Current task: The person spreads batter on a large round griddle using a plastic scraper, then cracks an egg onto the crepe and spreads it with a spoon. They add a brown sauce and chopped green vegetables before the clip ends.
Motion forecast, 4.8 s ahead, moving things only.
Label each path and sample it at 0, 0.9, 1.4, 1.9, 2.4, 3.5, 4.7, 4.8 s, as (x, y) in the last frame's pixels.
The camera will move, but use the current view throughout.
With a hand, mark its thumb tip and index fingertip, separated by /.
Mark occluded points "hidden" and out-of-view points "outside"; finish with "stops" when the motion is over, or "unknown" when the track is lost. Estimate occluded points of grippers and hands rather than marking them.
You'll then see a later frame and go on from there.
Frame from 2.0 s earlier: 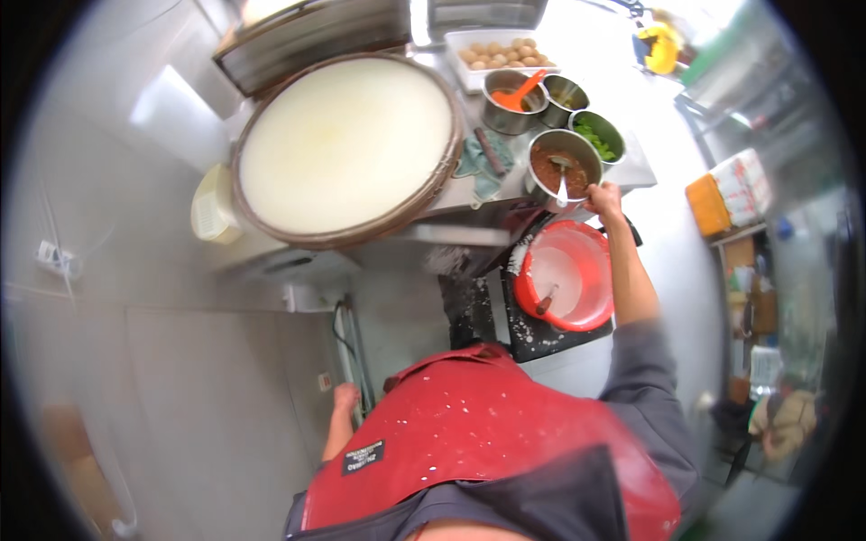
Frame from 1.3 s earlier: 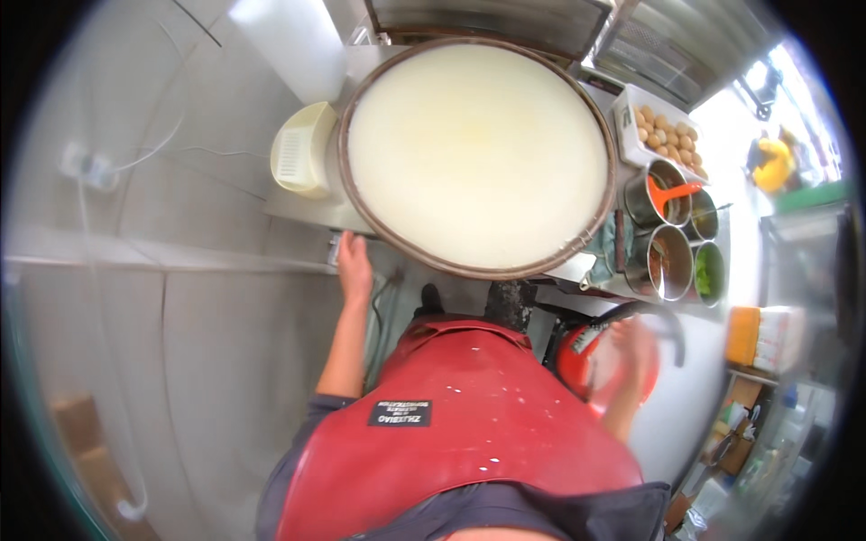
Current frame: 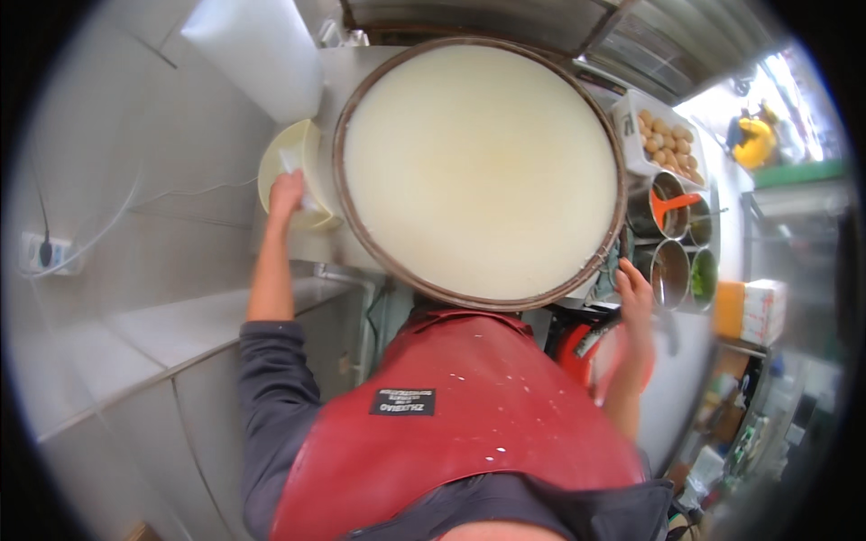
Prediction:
white slotted plastic scraper: (298, 179) (396, 244) (398, 257) (399, 253) (386, 289) (388, 288) (397, 246) (408, 248)
white slotted plastic scraper: hidden (613, 130) (457, 41) (541, 53) (454, 40) (458, 211) (511, 59) (490, 147)
left hand: (292, 170)/(284, 181) (392, 259)/(388, 258) (388, 277)/(382, 276) (387, 275)/(380, 273) (369, 313)/(372, 303) (378, 317)/(382, 309) (373, 267)/(372, 266) (383, 270)/(382, 268)
right hand: (621, 274)/(622, 263) (620, 130)/(623, 134) (465, 54)/(464, 53) (546, 62)/(547, 63) (465, 40)/(465, 36) (470, 167)/(471, 168) (521, 76)/(524, 73) (513, 128)/(514, 125)

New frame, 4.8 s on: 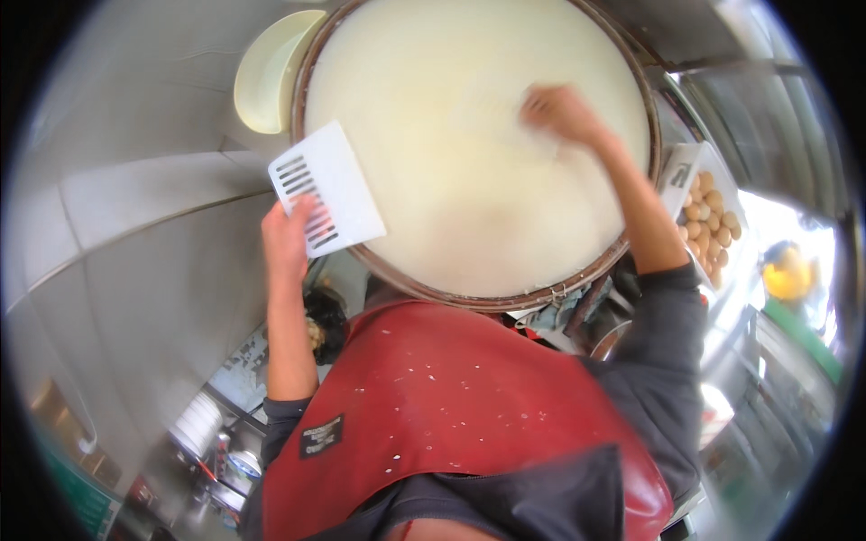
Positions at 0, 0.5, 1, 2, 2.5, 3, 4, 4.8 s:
white slotted plastic scraper: (326, 189) (339, 180) (354, 176) (361, 172) (397, 182) (334, 151) (260, 192) (364, 211)
white slotted plastic scraper: (503, 108) (529, 167) (499, 184) (541, 242) (452, 192) (500, 281) (427, 254) (420, 214)
left hand: (306, 196)/(310, 193) (322, 186)/(326, 182) (352, 180)/(360, 180) (349, 174)/(357, 172) (382, 188)/(389, 190) (310, 160)/(318, 148) (246, 200)/(251, 192) (344, 205)/(353, 201)
right hand: (542, 101)/(546, 98) (570, 164)/(575, 162) (507, 200)/(511, 203) (530, 244)/(542, 241) (477, 221)/(482, 210) (532, 276)/(527, 272) (458, 254)/(465, 255) (444, 217)/(453, 206)

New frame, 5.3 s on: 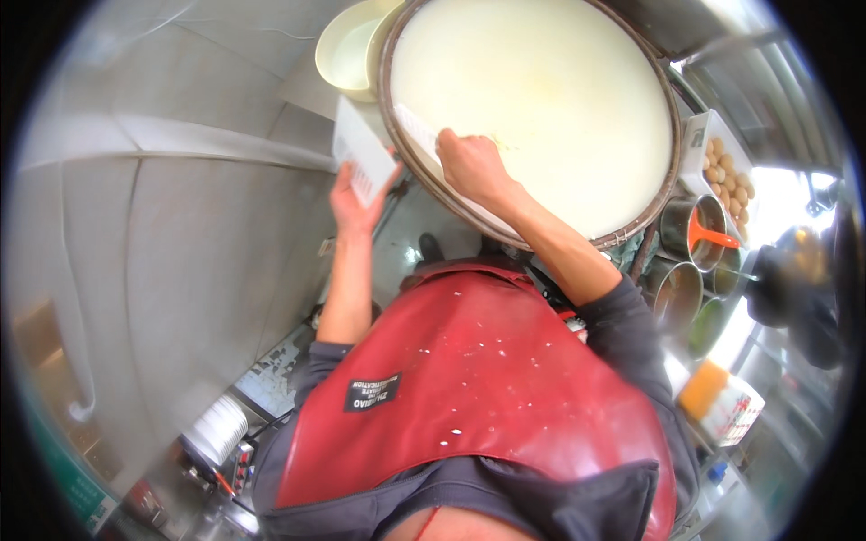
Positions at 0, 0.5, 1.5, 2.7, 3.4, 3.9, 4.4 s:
white slotted plastic scraper: (363, 149) (402, 120) (449, 140) (306, 389) (323, 404) (293, 375) (316, 298)
white slotted plastic scraper: (421, 135) (509, 151) (502, 131) (291, 351) (291, 410) (311, 390) (316, 276)
left hand: (347, 165)/(363, 145) (395, 116)/(398, 123) (444, 139)/(453, 148) (305, 401)/(315, 395) (325, 431)/(315, 424) (284, 390)/(285, 389) (305, 310)/(308, 308)
right hand: (446, 150)/(450, 148) (529, 154)/(535, 153) (514, 137)/(516, 139) (302, 349)/(302, 344) (293, 393)/(291, 388) (323, 370)/(310, 381) (350, 270)/(351, 265)

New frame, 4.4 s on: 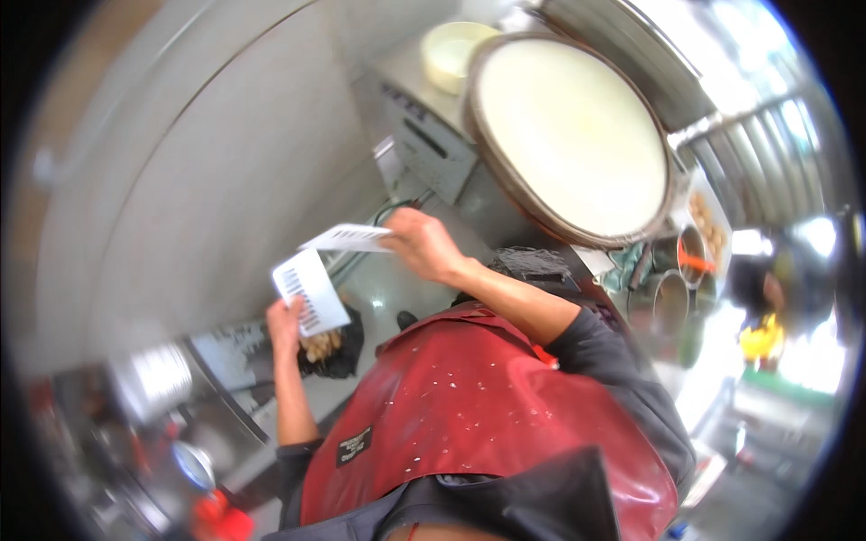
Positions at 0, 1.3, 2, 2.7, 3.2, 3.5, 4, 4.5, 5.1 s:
round mesh tray with brown rim: (571, 138) (571, 138) (620, 148) (600, 121) (583, 108) (583, 107) (573, 117) (575, 113) (567, 123)
white slotted plastic scraper: (310, 291) (444, 51) stops
orange oil brush: (686, 280) (686, 280) (681, 263) (706, 266) (647, 104) (631, 128) (632, 222) (665, 115) (610, 123)
left hand: (297, 297)/(301, 298) (425, 77)/(419, 71) (450, 121)/(436, 111) (469, 108)/(456, 98) (472, 103)/(458, 85) (471, 99)/(458, 84) (476, 99)/(463, 82) stops
right hand: (386, 242)/(388, 239) (672, 245)/(670, 243) (700, 266)/(701, 280) (708, 259)/(709, 259) (633, 97)/(635, 104) (610, 110)/(610, 116) (618, 211)/(616, 211) (658, 122)/(662, 128) (589, 127)/(588, 133)

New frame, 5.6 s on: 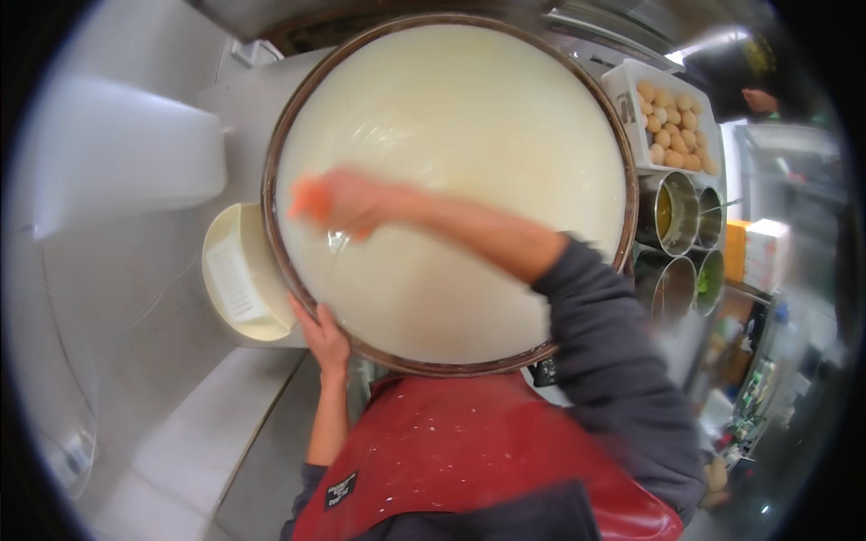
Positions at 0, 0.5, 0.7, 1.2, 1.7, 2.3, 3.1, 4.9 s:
round mesh tray with brown rim: (448, 193) (450, 205) (458, 208) (479, 239) stops
orange oil brush: (311, 200) (608, 253) (465, 326) (704, 226) (679, 242) stops
long metal ladle with wooden handle: (592, 372) (592, 372) (592, 372) (592, 372) (592, 372) (610, 379) (597, 383) (600, 383)
left hand: (321, 305)/(292, 292) (322, 289)/(293, 274) (318, 277)/(289, 262) (353, 370)/(359, 384) (357, 362)/(355, 364) (392, 379)/(393, 381) (421, 377)/(420, 378) (428, 373)/(418, 385)
right hand: (355, 110)/(374, 104) (589, 224)/(594, 236) (458, 322)/(459, 321) (699, 198)/(695, 197) (633, 362)/(628, 367) (608, 397)/(605, 400) (605, 400)/(605, 399) (601, 402)/(600, 399)

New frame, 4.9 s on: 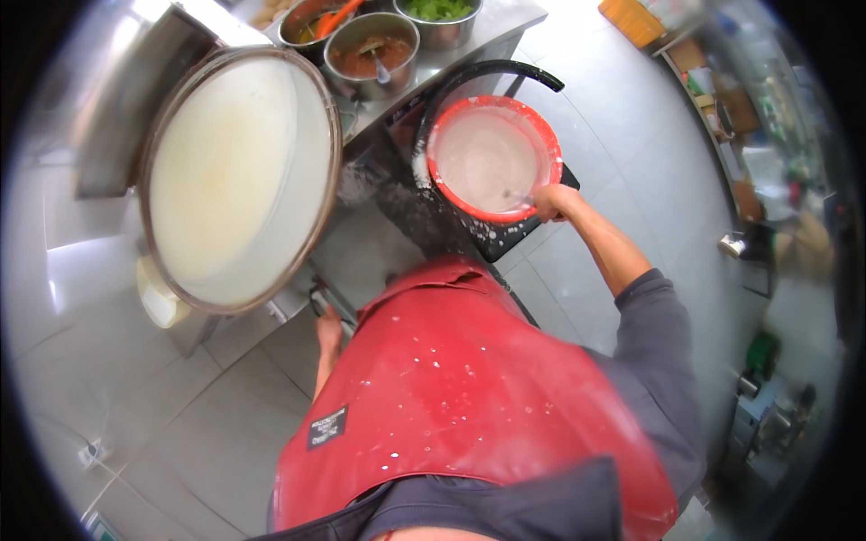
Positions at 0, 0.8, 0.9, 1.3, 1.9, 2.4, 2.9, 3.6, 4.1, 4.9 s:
round mesh tray with brown rim: (241, 179) (241, 179) (241, 179) (241, 179) (241, 179) (241, 181) (256, 191) stops
long metal ladle with wooden handle: (521, 199) (516, 194) (527, 200) (625, 192) (497, 182) (496, 185) (510, 203) (414, 204) (287, 153) (499, 183)
left hand: (330, 303)/(338, 321) (343, 324)/(348, 327) (338, 312)/(343, 317) (337, 290)/(339, 297) (322, 295)/(327, 294) (260, 285)/(267, 273) (313, 306)/(327, 305) (359, 327)/(353, 325) (350, 317)/(347, 318) (323, 308)/(327, 306)
right hand: (543, 218)/(543, 216) (525, 235)/(525, 230) (535, 256)/(536, 244) (608, 310)/(634, 282) (522, 241)/(524, 228) (515, 226)/(512, 221) (534, 271)/(533, 255) (488, 333)/(498, 282) (374, 211)/(366, 179) (524, 212)/(527, 215)

